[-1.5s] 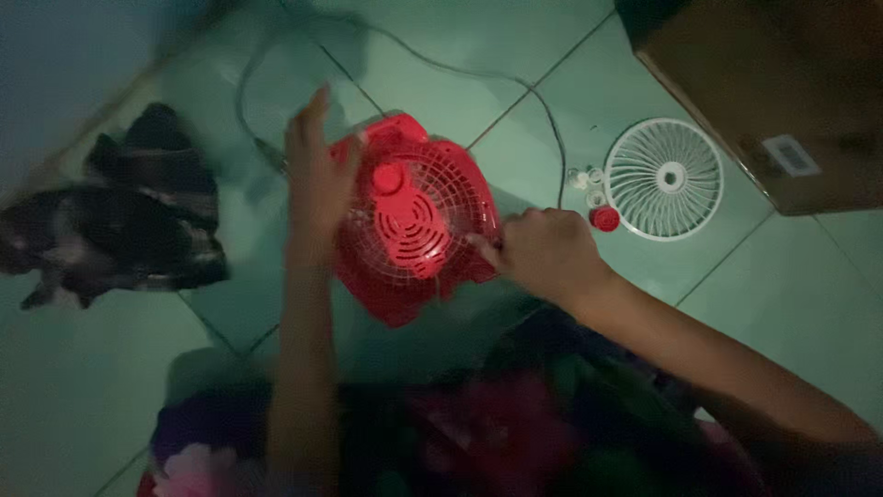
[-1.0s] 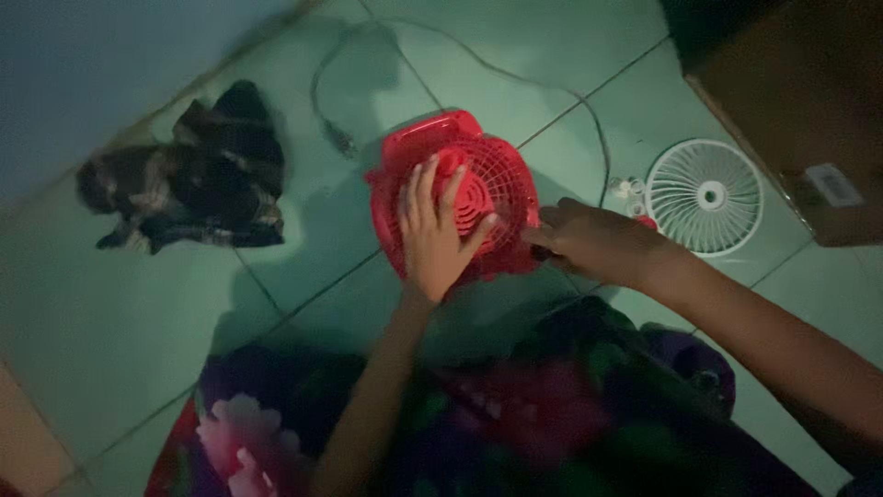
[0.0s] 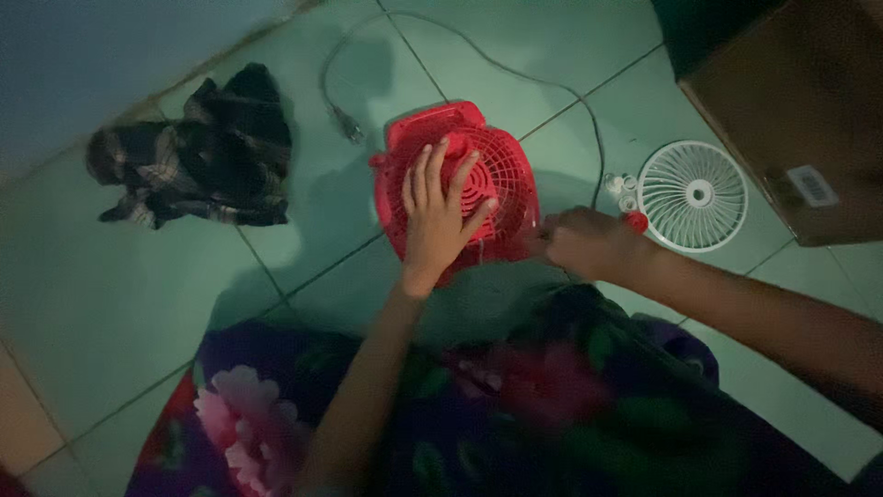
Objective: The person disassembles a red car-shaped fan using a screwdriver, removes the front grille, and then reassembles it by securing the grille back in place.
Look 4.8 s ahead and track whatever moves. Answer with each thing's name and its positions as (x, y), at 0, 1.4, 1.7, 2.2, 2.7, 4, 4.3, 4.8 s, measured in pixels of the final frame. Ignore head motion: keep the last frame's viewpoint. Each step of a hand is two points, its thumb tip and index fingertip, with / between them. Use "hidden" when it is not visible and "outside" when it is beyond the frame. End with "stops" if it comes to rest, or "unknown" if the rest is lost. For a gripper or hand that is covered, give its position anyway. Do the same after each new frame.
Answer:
black and yellow screwdriver: (544, 240) (544, 241) (541, 238) (548, 230) (539, 238) (540, 240) (534, 223) (538, 223)
right hand: (561, 254)/(541, 243) (552, 253)/(528, 233) (564, 243)/(513, 257) (527, 243)/(578, 222) (536, 253)/(557, 244) (538, 247)/(568, 235) (556, 233)/(516, 233) (572, 235)/(526, 221)

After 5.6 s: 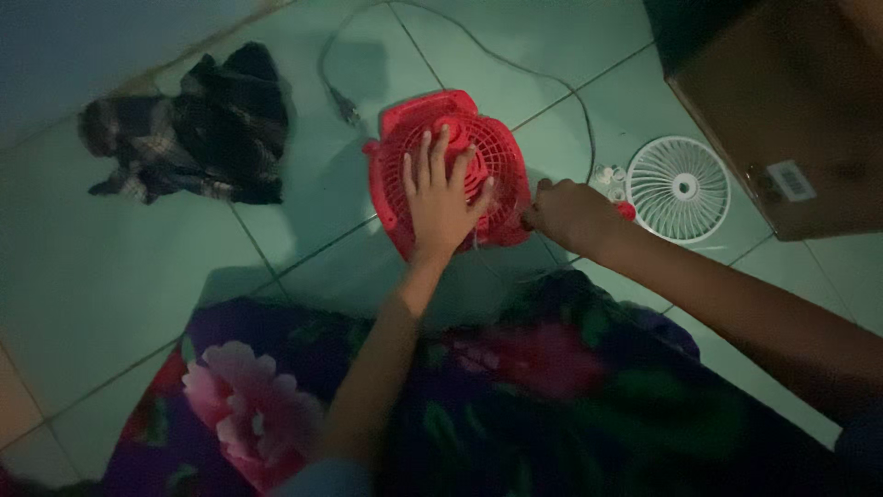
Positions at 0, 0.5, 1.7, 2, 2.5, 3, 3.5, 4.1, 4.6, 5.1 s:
black and yellow screwdriver: (531, 218) (529, 212) (529, 210) (528, 216) (534, 207) (535, 212) (522, 203) (525, 211) (519, 199) (528, 199)
left hand: (487, 180)/(467, 145) (490, 178)/(470, 142) (525, 226)/(504, 221) (522, 227)/(511, 213) (526, 217)/(510, 209) (535, 237)/(520, 201) (531, 231)/(514, 222) (527, 229)/(522, 204) (527, 225)/(505, 206) (531, 217)/(512, 200)
right hand: (522, 215)/(550, 205) (564, 223)/(516, 227) (540, 223)/(536, 202) (550, 226)/(544, 217) (520, 213)/(549, 199) (559, 223)/(523, 198) (539, 235)/(506, 222) (541, 222)/(536, 212) (555, 220)/(508, 219) (529, 213)/(553, 201)

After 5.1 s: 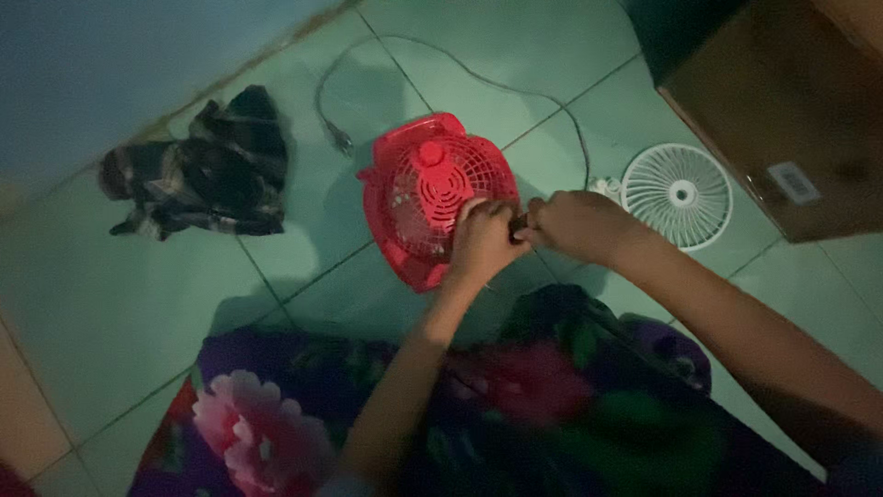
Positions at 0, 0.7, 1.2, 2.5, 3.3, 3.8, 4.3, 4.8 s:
left hand: (528, 239)/(508, 223) (519, 247)/(509, 230) (531, 249)/(512, 231) (527, 245)/(511, 217) (524, 250)/(503, 238) (530, 238)/(506, 233) (522, 248)/(500, 245) (523, 245)/(502, 231)
right hand: (520, 238)/(545, 224) (555, 238)/(555, 236) (534, 251)/(525, 232) (520, 237)/(549, 237) (560, 239)/(524, 223) (520, 240)/(526, 229) (546, 235)/(502, 229) (518, 228)/(541, 228)

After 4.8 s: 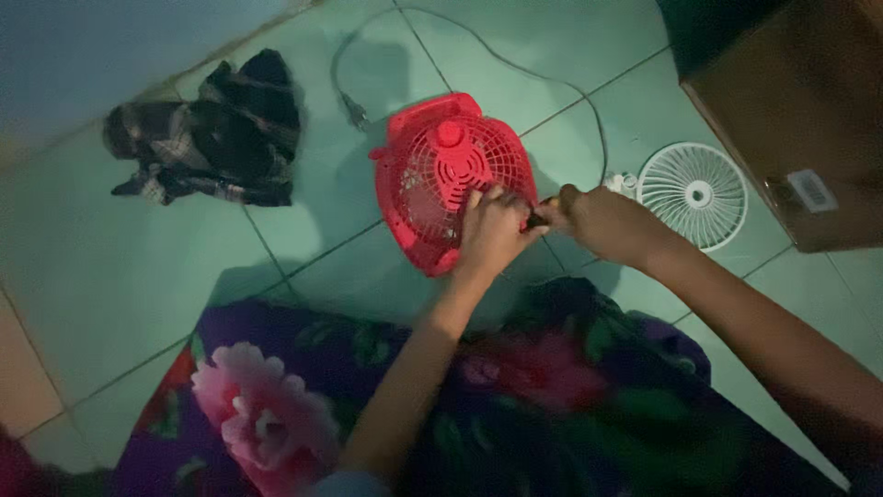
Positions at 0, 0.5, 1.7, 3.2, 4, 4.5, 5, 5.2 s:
red car-shaped fan: (454, 182) (455, 183) (461, 174) (459, 176) (470, 173) (450, 197) (459, 185) (463, 182)
black and yellow screwdriver: (544, 213) (539, 230) (545, 229) (550, 206) (660, 202) (595, 252) (591, 254) (592, 259)
left hand: (542, 232)/(520, 218) (499, 166)/(484, 127) (508, 170)/(490, 132) (507, 169)/(489, 131) (504, 166)/(487, 129) (404, 116)/(382, 122) (411, 111)/(393, 111) (411, 106)/(396, 108)
right hand: (542, 215)/(563, 217) (567, 245)/(557, 236) (565, 242)/(552, 228) (550, 233)/(532, 212) (692, 219)/(682, 217) (592, 264)/(589, 267) (584, 275)/(581, 265) (583, 277)/(577, 273)

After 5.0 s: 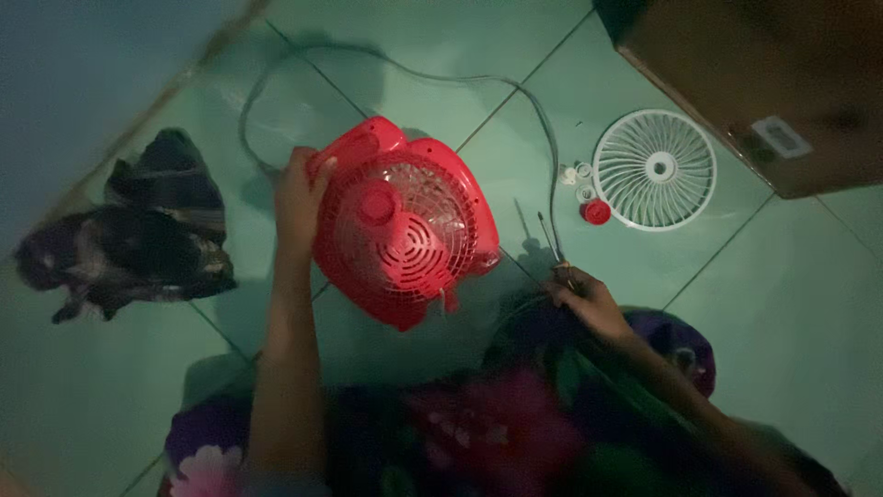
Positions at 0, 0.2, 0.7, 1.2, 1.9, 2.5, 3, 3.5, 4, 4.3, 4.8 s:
red car-shaped fan: (404, 224) (406, 223) (406, 216) (408, 217) (397, 196) (404, 206) (402, 203) (353, 218) (415, 222) (401, 217) (390, 212)
black and yellow screwdriver: (561, 264) (563, 267) (537, 281) (540, 286) (557, 272) (628, 235) (602, 198) (513, 99) (472, 109) (533, 152) (539, 197)
left hand: (333, 161)/(317, 162) (328, 159)/(316, 161) (334, 149)/(321, 154) (334, 150)/(318, 153) (319, 143)/(295, 138) (337, 165)/(310, 146) (324, 173)/(305, 153) (296, 218)/(251, 176) (454, 219)/(428, 175) (432, 224)/(405, 199) (451, 164)/(418, 167)
right hand: (557, 289)/(554, 276) (556, 289)/(552, 283) (547, 301)/(537, 284) (548, 302)/(538, 287) (559, 291)/(556, 271) (598, 251)/(601, 260) (575, 223)/(581, 221) (507, 129)/(516, 98) (479, 133)/(490, 109) (527, 165)/(546, 185) (536, 206)/(540, 225)

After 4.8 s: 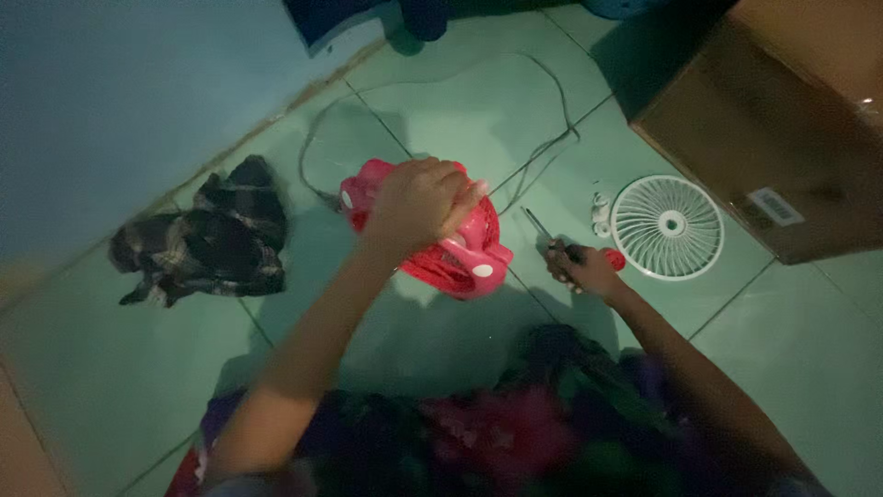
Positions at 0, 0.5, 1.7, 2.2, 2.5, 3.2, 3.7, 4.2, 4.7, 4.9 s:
red car-shaped fan: (430, 231) (434, 226) (443, 225) (439, 185) (475, 232) (467, 232) (464, 234) (464, 226) stops
black and yellow screwdriver: (557, 244) (576, 253) (563, 260) (564, 261) (583, 268) (569, 265) stops
left hand: (487, 192)/(457, 195) (460, 162)/(447, 174) (490, 167)/(458, 179) (443, 64)/(426, 94) (445, 119)/(438, 143) (461, 118)/(457, 135) (472, 110)/(464, 110) (410, 218)/(374, 201) (401, 216)/(375, 197) (399, 218)/(373, 200)
right hand: (555, 250)/(558, 269) (578, 244)/(576, 274) (552, 268)/(568, 272) (561, 276)/(574, 277) (573, 275)/(578, 274) (576, 276)/(596, 251) (633, 240)/(644, 219) (603, 229)/(603, 215) (590, 231)/(606, 213) (611, 222)/(616, 214)

